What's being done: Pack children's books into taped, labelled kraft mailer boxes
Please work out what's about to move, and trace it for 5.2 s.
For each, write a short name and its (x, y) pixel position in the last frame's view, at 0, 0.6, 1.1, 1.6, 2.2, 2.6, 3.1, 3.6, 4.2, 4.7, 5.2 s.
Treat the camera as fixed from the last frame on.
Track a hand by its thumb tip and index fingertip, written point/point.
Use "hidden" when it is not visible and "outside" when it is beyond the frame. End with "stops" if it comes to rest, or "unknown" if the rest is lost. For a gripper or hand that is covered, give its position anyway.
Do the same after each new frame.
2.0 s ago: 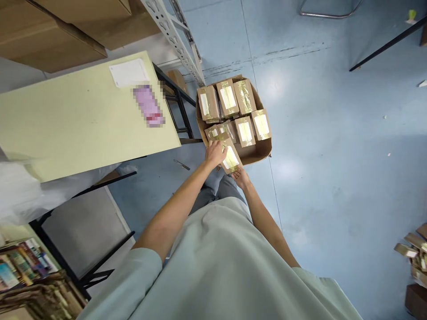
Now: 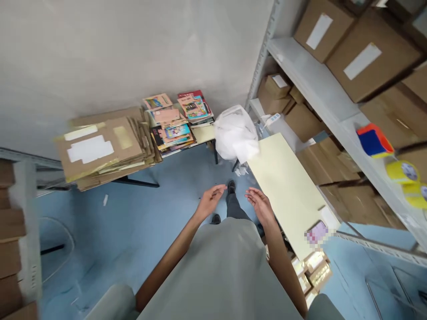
small pink children's book: (165, 115) (165, 115) (165, 115) (163, 116) (163, 118) (171, 105) (238, 118) (293, 150) (304, 158) (303, 156) (299, 158)
left hand: (225, 189)/(226, 186) (205, 134)/(204, 141) (171, 117)/(172, 125) (152, 121)/(150, 125) (150, 120)/(153, 129) (156, 97)/(158, 108) (222, 109)/(223, 116) (295, 144)/(286, 148) (301, 145)/(304, 148) (302, 148)/(302, 144) (298, 147)/(298, 148)
right hand: (250, 191)/(249, 189) (233, 131)/(232, 138) (208, 114)/(210, 122) (168, 108)/(172, 114) (168, 123)/(166, 122) (175, 112)/(176, 116) (240, 115)/(237, 127) (305, 152)/(294, 159) (316, 162)/(313, 162) (314, 161)/(311, 164) (312, 162)/(306, 161)

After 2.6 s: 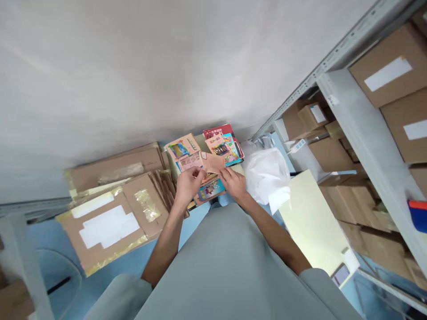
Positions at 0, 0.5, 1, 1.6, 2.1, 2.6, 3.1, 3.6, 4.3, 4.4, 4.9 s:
small pink children's book: (213, 163) (295, 190) (344, 223) (349, 228) (345, 223) (340, 225) (344, 226) (337, 219) (331, 220) (326, 215) (313, 206)
left hand: (205, 168)/(204, 177) (285, 186)/(275, 180) (360, 230)/(343, 222) (361, 224)/(365, 229) (362, 227)/(361, 221) (360, 229)/(356, 225) (377, 234)/(357, 229) (366, 231)/(362, 224) (362, 240)/(360, 235) (360, 234)/(348, 224) (335, 219)/(326, 212)
right hand: (219, 174)/(217, 173) (310, 201)/(298, 204) (372, 242)/(352, 236) (376, 243)/(370, 240) (374, 242)/(364, 238) (372, 246)/(360, 235) (392, 248)/(368, 249) (375, 242)/(357, 233) (357, 233)/(343, 227) (354, 232)/(342, 226) (350, 230)/(341, 229)

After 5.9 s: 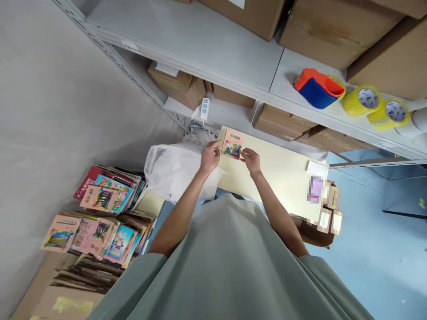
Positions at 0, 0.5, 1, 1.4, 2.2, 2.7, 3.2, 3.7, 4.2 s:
small pink children's book: (233, 145) (227, 137) stops
white foam wrapping sheet: (204, 178) (198, 179) (200, 177) (192, 163) (267, 165) (278, 175) (269, 179) (264, 178) (265, 176)
left hand: (217, 151)/(223, 142) (195, 176)/(196, 169) (192, 177)/(198, 177) (181, 166)/(189, 163) (231, 155)/(234, 153) (261, 169)/(247, 153) (251, 183)/(244, 165) (254, 184)/(242, 160) (257, 184)/(249, 159)
right hand: (239, 151)/(241, 151) (223, 173)/(223, 173) (214, 173)/(214, 173) (212, 164)/(216, 166) (304, 173)/(298, 177) (308, 180)/(304, 184) (298, 185)/(297, 190) (270, 187)/(277, 176) (268, 185)/(278, 173)

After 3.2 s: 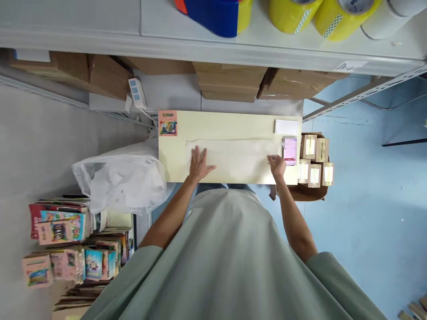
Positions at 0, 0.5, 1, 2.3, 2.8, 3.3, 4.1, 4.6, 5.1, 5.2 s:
small pink children's book: (168, 123) (168, 123) (168, 123) (167, 124) (168, 124) (190, 134) (209, 152) (209, 152) stops
left hand: (217, 167)/(205, 149) (220, 167)/(200, 144) (223, 166)/(206, 141) (173, 130)/(160, 128) (166, 130)/(159, 132) (186, 143)/(182, 147) (202, 159)/(200, 159) unknown
right hand: (268, 154)/(269, 159) (239, 165)/(245, 151) (235, 164)/(245, 147) (219, 167)/(224, 149) (211, 163)/(217, 148) (199, 145)/(205, 141) (217, 159)/(216, 159) stops

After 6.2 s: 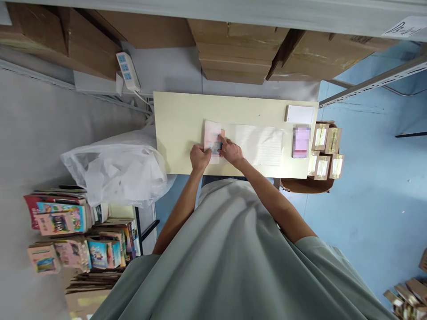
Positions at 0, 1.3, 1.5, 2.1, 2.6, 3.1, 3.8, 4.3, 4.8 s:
small pink children's book: (214, 140) (233, 142) (233, 142) (214, 144) (229, 137) (230, 138) (218, 140) (232, 135) (235, 138)
white foam wrapping sheet: (242, 144) (249, 144) (249, 143) (233, 140) (242, 137) (240, 136) (227, 139) (235, 135) (235, 138)
right hand: (220, 150)/(219, 136) (246, 134)/(247, 125) (248, 144)/(245, 139) (226, 149)/(221, 141) (244, 146)/(240, 141) (244, 148)/(240, 141) (226, 154)/(222, 143) (251, 151)/(248, 143) (248, 149)/(244, 140)

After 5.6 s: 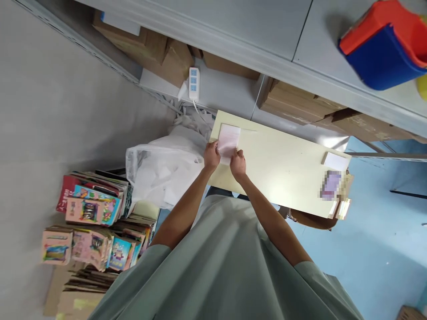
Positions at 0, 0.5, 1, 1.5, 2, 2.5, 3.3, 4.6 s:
flattened kraft box with white labels: (77, 307) (77, 307) (77, 307) (77, 307) (77, 307) outside hidden (276, 220)
left hand: (216, 152)/(220, 142) (218, 163)/(219, 157) (225, 201)/(223, 196) (205, 233)/(206, 222) (128, 296)/(119, 289) (117, 315)/(107, 303) unknown
right hand: (234, 158)/(233, 149) (239, 169)/(234, 167) (235, 198)/(228, 193) (221, 230)/(212, 222) (175, 285)/(177, 261) (156, 306)/(157, 284) outside (297, 228)/(294, 223)

